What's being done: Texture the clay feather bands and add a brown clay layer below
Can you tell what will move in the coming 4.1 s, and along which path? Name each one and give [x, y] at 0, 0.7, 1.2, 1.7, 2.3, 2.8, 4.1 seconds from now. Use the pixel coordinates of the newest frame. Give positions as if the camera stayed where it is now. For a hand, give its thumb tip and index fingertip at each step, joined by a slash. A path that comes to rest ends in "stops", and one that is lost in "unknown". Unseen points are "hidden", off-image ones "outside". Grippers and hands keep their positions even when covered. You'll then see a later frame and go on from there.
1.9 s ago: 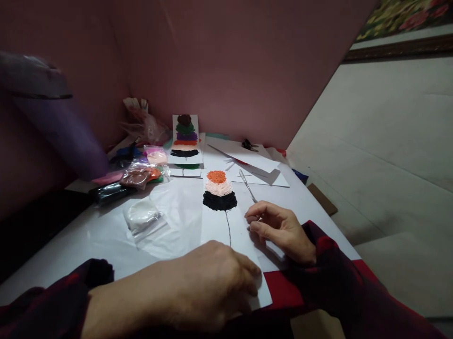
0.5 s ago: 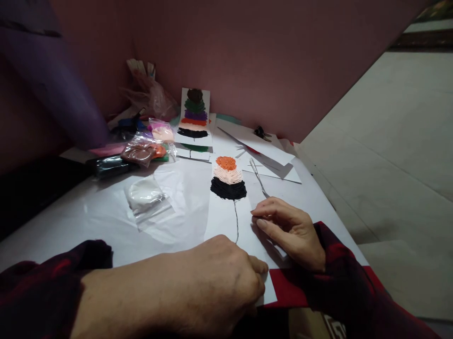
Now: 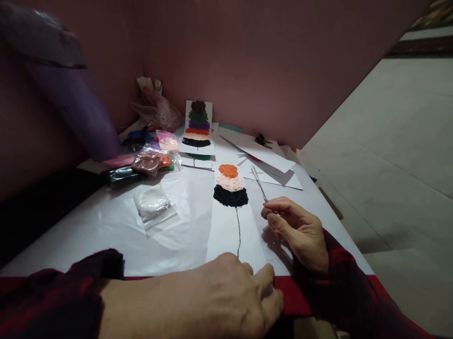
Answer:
small plastic bag of white clay: [154, 206] [154, 206] [144, 194] [144, 190] [137, 144] [126, 152] [126, 152]
left hand: [255, 315]/[280, 310] [259, 291]/[267, 285] [156, 220]/[166, 226] [153, 211]/[159, 223] [127, 116]/[132, 119] [241, 172]/[240, 182] [270, 207]/[259, 225]
right hand: [269, 213]/[266, 208] [288, 165]/[284, 163] [254, 197]/[250, 194] [252, 199]/[248, 200] [252, 201]/[248, 199] [256, 197]/[255, 191] [264, 214]/[259, 212]

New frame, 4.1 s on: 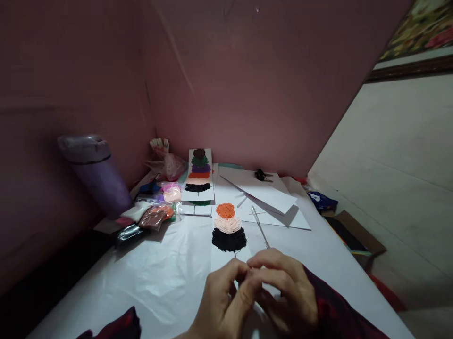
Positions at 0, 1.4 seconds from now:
left hand: [259, 276]/[253, 294] [253, 264]/[255, 283]
right hand: [252, 286]/[246, 283] [253, 287]/[252, 270]

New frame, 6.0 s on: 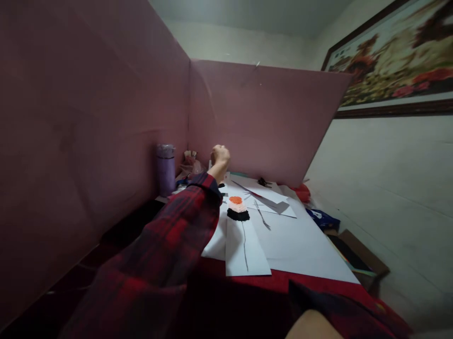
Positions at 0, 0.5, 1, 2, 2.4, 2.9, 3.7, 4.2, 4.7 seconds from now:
piece of brown clay: hidden hidden hidden hidden hidden [241, 204] [247, 210] stops

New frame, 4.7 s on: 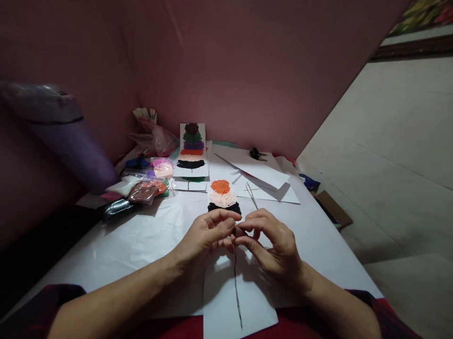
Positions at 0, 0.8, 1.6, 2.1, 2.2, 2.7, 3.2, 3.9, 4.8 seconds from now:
left hand: [238, 220]/[240, 220] [243, 227]/[237, 222] [259, 265]/[253, 285] [262, 274]/[251, 289] [262, 274]/[251, 290] [258, 262]/[254, 287] [254, 262]/[251, 290] [256, 266]/[249, 282] [254, 263]/[247, 282]
right hand: [241, 236]/[239, 230] [235, 247]/[238, 232] [244, 289]/[242, 262] [259, 305]/[253, 272] [262, 301]/[250, 274] [252, 287]/[249, 261] [256, 281]/[251, 264] [255, 282]/[250, 262] [255, 276]/[252, 258]

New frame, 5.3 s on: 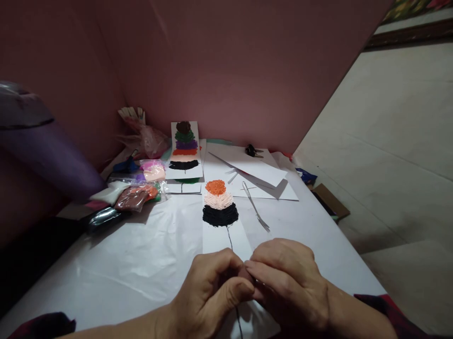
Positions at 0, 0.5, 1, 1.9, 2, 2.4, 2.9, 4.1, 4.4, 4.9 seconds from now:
piece of brown clay: hidden [247, 276] [247, 227] [227, 233] stops
left hand: [253, 280]/[249, 296] [248, 277]/[247, 300] [284, 335]/[248, 332] [282, 333]/[247, 328] [283, 335]/[247, 327] [270, 314]/[244, 322] [271, 316]/[243, 322] [270, 309]/[244, 322] [274, 314]/[245, 325] [268, 306]/[246, 324]
right hand: [257, 286]/[246, 269] [250, 293]/[244, 270] [248, 233]/[244, 223] [229, 235]/[228, 239] [234, 234]/[229, 230] [243, 245]/[224, 229] [242, 246]/[225, 229] [240, 243]/[224, 230] [241, 243]/[224, 231] [239, 243]/[225, 233]

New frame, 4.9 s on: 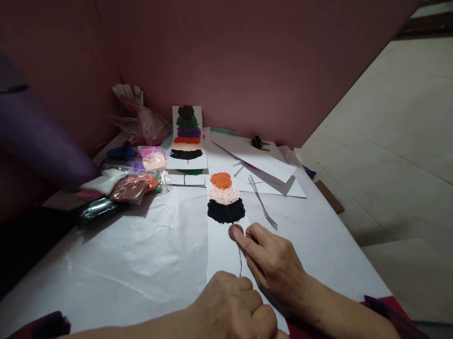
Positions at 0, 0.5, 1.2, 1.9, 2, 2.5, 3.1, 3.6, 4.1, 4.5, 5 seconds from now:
metal fork: [263, 203] [263, 203] [263, 203] [263, 203] [263, 203] [256, 196] [289, 207] [273, 206] [271, 205] stops
left hand: [287, 317]/[258, 331] [287, 321]/[259, 332] [286, 318]/[260, 329] [285, 316]/[259, 325] [284, 314]/[259, 324] [282, 320]/[258, 332] [281, 321]/[258, 330] [282, 318]/[257, 329] [276, 299]/[261, 310] [269, 292]/[259, 308] [269, 292]/[259, 308]
right hand: [249, 243]/[232, 231] [250, 244]/[231, 233] [255, 248]/[237, 234] [257, 238]/[239, 230] [269, 218]/[258, 210] [266, 209]/[263, 205] [254, 215]/[265, 214] [245, 219]/[252, 217] [246, 223]/[250, 222] [250, 219]/[253, 219] [251, 213]/[255, 212]

